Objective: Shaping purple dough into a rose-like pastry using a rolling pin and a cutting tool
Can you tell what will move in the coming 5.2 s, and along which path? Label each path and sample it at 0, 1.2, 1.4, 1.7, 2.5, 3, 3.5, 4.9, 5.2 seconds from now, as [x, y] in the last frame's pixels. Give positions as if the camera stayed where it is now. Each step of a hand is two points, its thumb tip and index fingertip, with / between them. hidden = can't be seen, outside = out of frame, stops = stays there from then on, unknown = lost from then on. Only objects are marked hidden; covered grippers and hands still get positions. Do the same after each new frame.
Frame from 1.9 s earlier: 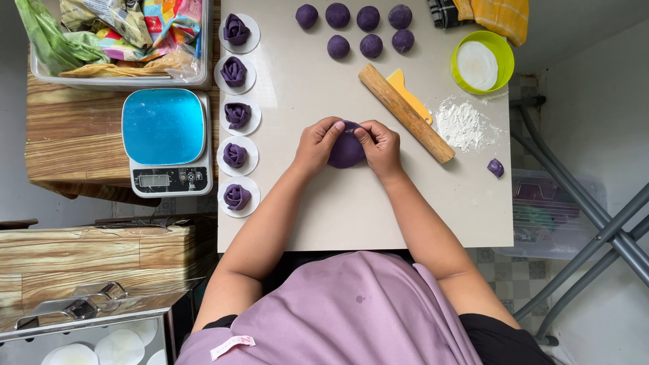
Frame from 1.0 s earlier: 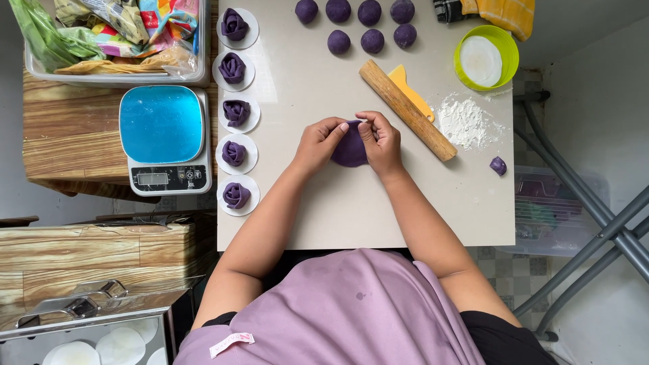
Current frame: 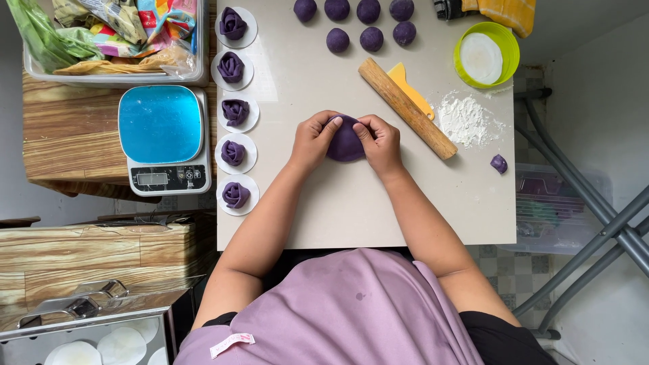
left hand: [340, 119]/[347, 120] [337, 117]/[345, 120] [340, 121]/[346, 112] [334, 113]/[345, 112] [351, 135]/[349, 142] [337, 118]/[343, 105] [341, 122]/[350, 122] [339, 126]/[347, 119] [345, 132]/[352, 133]
right hand: [357, 121]/[354, 125] [356, 120]/[353, 117] [356, 121]/[353, 125] [359, 121]/[358, 112] [359, 120]/[353, 126] [364, 118]/[360, 121] [361, 118]/[359, 123] [348, 126]/[348, 124] [349, 124]/[347, 124]

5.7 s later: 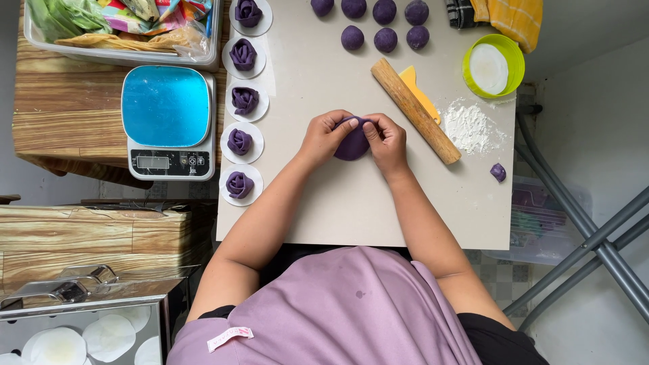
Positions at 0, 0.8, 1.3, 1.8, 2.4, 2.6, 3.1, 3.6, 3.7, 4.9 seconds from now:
flattened purple dough disc: [352, 140] [348, 145] [349, 131] [356, 142] [355, 144] [354, 140] [353, 142] [356, 127] [364, 128] [359, 138]
left hand: [355, 120]/[358, 125] [358, 129]/[354, 129] [346, 109]/[351, 113] [354, 121]/[359, 122] [357, 129]/[358, 129] [355, 122]/[357, 123] [355, 126]/[356, 130] [351, 116]/[356, 120] [359, 129]/[357, 134] [356, 132]/[353, 130]
right hand: [367, 119]/[362, 119] [364, 123]/[361, 129] [365, 122]/[362, 129] [369, 118]/[366, 124] [363, 121]/[361, 127] [368, 119]/[365, 110] [364, 122]/[360, 131] [370, 119]/[367, 127] [379, 115]/[374, 119] [369, 118]/[363, 122]

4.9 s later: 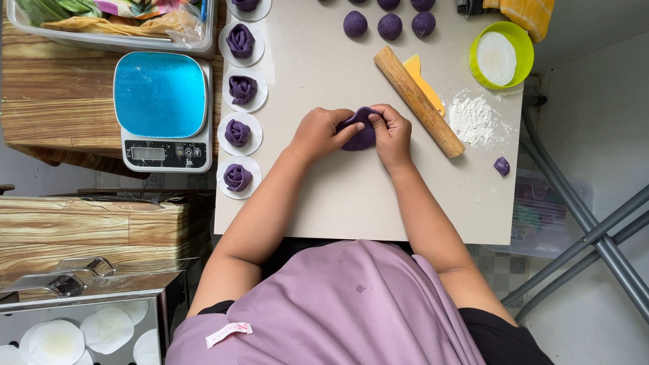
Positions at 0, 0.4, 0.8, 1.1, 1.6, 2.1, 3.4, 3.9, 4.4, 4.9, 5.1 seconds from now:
left hand: [358, 124]/[355, 122] [360, 130]/[360, 125] [360, 126]/[362, 126] [359, 120]/[358, 109] [353, 110]/[357, 121] [352, 114]/[350, 128] [362, 121]/[362, 127] [356, 115]/[358, 116] [341, 101]/[340, 93] [351, 119]/[349, 96] [356, 118]/[352, 94]
right hand: [372, 109]/[366, 114] [367, 113]/[365, 111] [365, 116]/[363, 115] [366, 112]/[363, 107] [369, 112]/[362, 110] [367, 111]/[361, 108] [370, 112]/[365, 117] [372, 110]/[368, 108] [378, 110]/[380, 98] [357, 115]/[360, 90] [360, 114]/[362, 93]

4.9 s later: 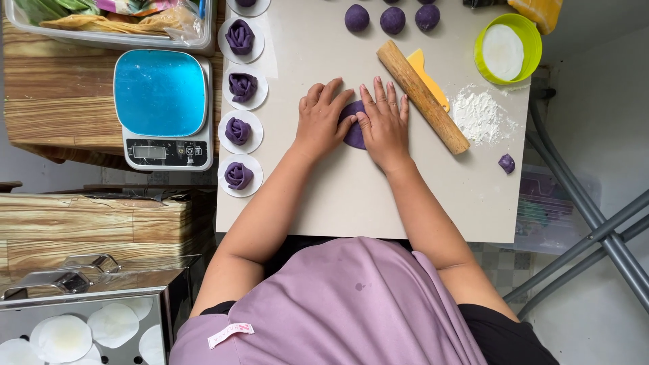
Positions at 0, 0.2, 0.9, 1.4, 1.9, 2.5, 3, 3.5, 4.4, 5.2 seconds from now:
flattened purple dough disc: [355, 125] [357, 124] [366, 124] [360, 143] stops
wooden rolling pin: [423, 97] [423, 97] [423, 97] [423, 97] [423, 96] [376, 130] [364, 144] [362, 168] [360, 116] [365, 150]
left hand: [352, 118]/[350, 94] [356, 116]/[353, 91] [361, 113]/[361, 112] [351, 155]/[353, 150] [380, 166]/[380, 128] [381, 151]/[374, 114] [347, 113]/[326, 80] [347, 170]/[327, 136] [345, 68]/[317, 30] [328, 153]/[320, 124]
right hand: [358, 113]/[361, 88] [361, 112]/[363, 91] [379, 105]/[377, 101] [368, 155]/[365, 148] [415, 117]/[426, 94] [392, 146]/[395, 119] [391, 117]/[394, 92] [384, 174]/[393, 143] [382, 74]/[404, 34] [391, 168]/[404, 147]

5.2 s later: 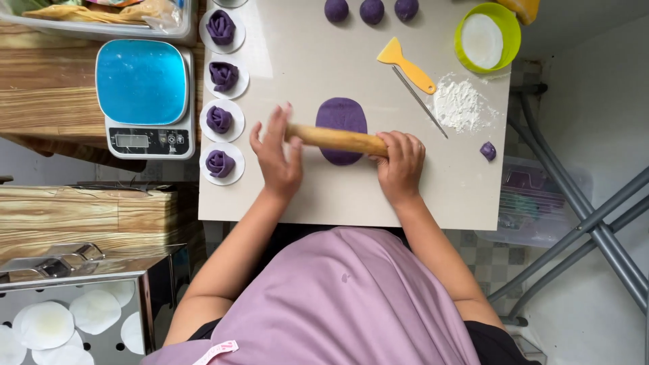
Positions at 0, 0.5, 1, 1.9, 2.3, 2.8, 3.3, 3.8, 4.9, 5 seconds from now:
flattened purple dough disc: [342, 130] [344, 135] [358, 149] [328, 134] stops
wooden rolling pin: [345, 141] [428, 118] [416, 117] [348, 137] [338, 135] [342, 162] [329, 126] [328, 124] [329, 115] [328, 115]
left hand: [302, 140]/[292, 110] [343, 112]/[342, 96] [349, 132]/[349, 125] [309, 124]/[310, 105] [310, 100]/[294, 74] [310, 143]/[295, 115] [315, 80]/[280, 43] [298, 79]/[270, 44] [307, 71]/[276, 25] [307, 73]/[275, 28]
right hand: [368, 156]/[380, 136] [421, 149]/[435, 131] [414, 148]/[430, 126] [361, 149]/[370, 127] [350, 147]/[362, 118] [350, 186]/[365, 153] [344, 106]/[357, 72] [340, 106]/[358, 68] [348, 93]/[364, 54] [348, 95]/[364, 56]

